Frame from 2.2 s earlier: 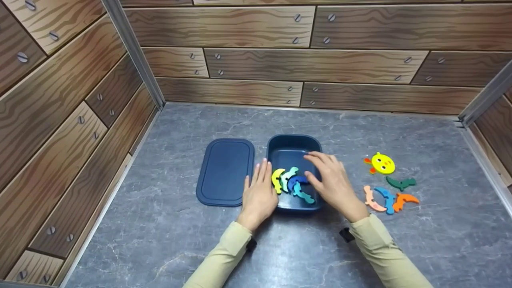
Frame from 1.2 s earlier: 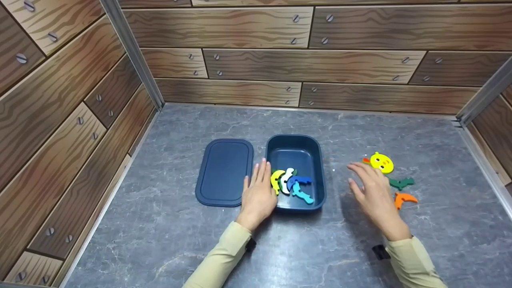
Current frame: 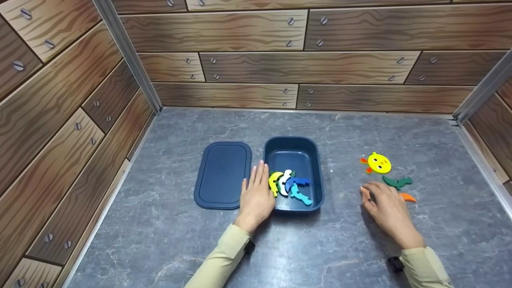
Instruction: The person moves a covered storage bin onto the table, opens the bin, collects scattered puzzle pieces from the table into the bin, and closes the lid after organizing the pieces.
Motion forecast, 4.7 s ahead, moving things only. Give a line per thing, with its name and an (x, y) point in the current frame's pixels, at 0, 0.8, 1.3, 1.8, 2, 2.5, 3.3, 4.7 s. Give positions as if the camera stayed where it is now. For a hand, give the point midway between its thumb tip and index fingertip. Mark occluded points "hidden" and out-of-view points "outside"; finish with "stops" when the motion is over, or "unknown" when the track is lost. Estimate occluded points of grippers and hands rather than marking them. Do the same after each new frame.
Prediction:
peach curved puzzle piece: hidden (365, 195) (364, 194) (362, 192) (361, 191) (357, 185) (349, 175) (330, 161)
right hand: (366, 194) (365, 200) (363, 199) (363, 197) (363, 197) (359, 190) (352, 180) (334, 167)

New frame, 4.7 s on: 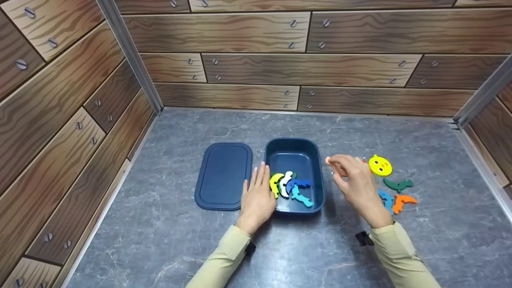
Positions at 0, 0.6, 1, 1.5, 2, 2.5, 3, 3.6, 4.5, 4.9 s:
peach curved puzzle piece: (331, 163) (315, 161) (306, 160) (299, 159) (292, 163) (289, 167) (305, 193) stops
right hand: (336, 169) (320, 167) (311, 166) (305, 166) (298, 169) (294, 173) (302, 170) (329, 164) (362, 164) (368, 165)

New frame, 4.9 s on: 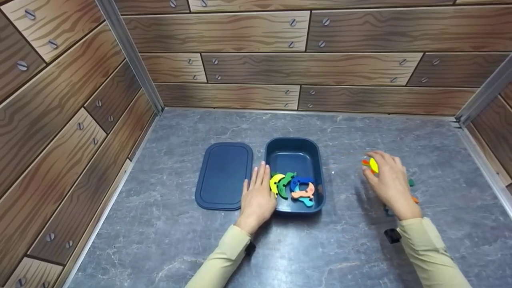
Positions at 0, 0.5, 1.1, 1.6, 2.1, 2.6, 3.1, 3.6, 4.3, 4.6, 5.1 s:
yellow round face puzzle piece: (375, 165) (375, 165) (377, 164) (377, 164) (376, 164) (377, 164) (374, 164) (365, 159) (354, 157) (347, 156) (335, 157)
right hand: (368, 164) (374, 166) (377, 164) (375, 165) (374, 168) (375, 169) (372, 168) (363, 164) (351, 163) (345, 162) (333, 163)

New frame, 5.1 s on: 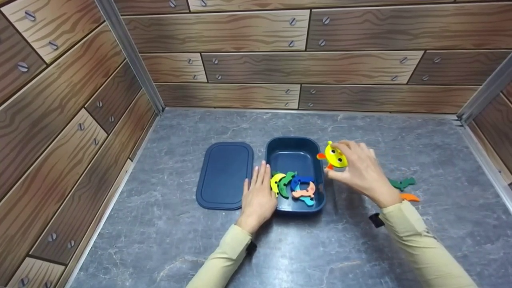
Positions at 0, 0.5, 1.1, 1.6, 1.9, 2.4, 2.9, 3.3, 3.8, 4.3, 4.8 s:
yellow round face puzzle piece: (335, 156) (322, 158) (308, 157) (299, 158) (296, 158) (292, 160) stops
right hand: (334, 162) (321, 164) (307, 165) (299, 165) (297, 165) (293, 166) (294, 166) (303, 165) (323, 164) (345, 165) (360, 167)

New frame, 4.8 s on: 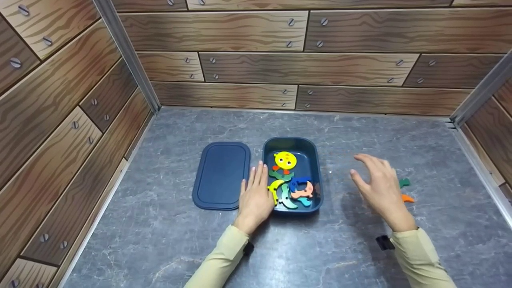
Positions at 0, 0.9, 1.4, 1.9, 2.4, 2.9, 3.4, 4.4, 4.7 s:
dark green curved puzzle piece: (404, 183) (404, 183) (404, 183) (404, 183) (393, 183) (392, 183) (392, 182) (390, 182) (387, 180)
right hand: (356, 168) (382, 171) (392, 174) (396, 178) (391, 183) (391, 186) (390, 185) (386, 183) (382, 181)

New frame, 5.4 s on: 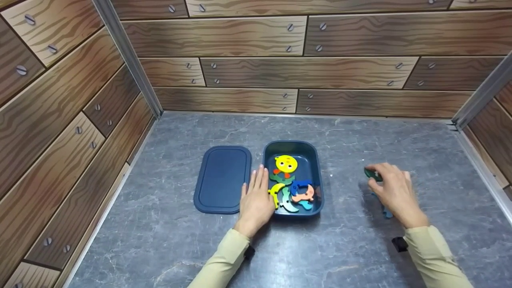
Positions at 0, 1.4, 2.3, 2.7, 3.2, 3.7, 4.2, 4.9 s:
dark green curved puzzle piece: (374, 174) (354, 165) (337, 160) (329, 159) (319, 158) (310, 159) (301, 163) (291, 167)
right hand: (371, 176) (354, 168) (339, 164) (331, 162) (321, 162) (313, 164) (304, 167) (295, 172)

